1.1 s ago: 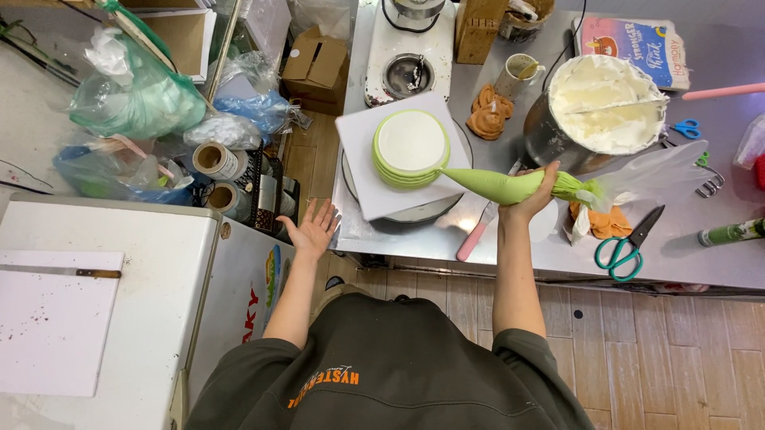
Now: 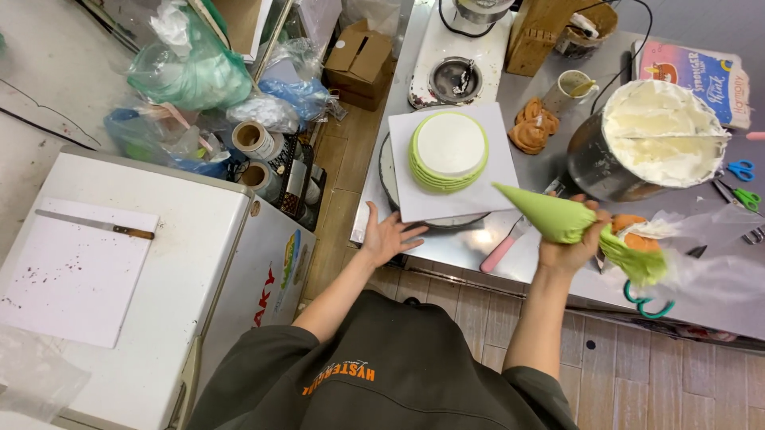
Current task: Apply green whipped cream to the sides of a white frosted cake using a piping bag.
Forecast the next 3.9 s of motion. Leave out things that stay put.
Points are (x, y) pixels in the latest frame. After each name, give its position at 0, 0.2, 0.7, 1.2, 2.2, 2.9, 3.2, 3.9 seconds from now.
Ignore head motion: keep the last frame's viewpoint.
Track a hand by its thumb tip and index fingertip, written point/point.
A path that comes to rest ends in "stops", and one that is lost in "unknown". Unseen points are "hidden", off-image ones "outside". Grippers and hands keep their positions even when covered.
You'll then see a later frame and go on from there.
green cream piping bag: (571, 223) (544, 213) (546, 207) (552, 207) (546, 196) (540, 182) (568, 157) (488, 146)
left hand: (365, 200)/(406, 206) (377, 202)/(418, 214) (299, 177)/(332, 166) (297, 188)/(337, 176) (292, 197)/(334, 182) (336, 192)/(381, 193) (330, 186)/(376, 192) (354, 180)/(403, 210)
right hand: (612, 220)/(597, 218) (602, 206)/(563, 213) (604, 198)/(568, 209) (608, 193)/(572, 208) (602, 176)/(567, 194) (592, 164)/(561, 177) (587, 161)/(595, 132) (521, 128)/(493, 147)

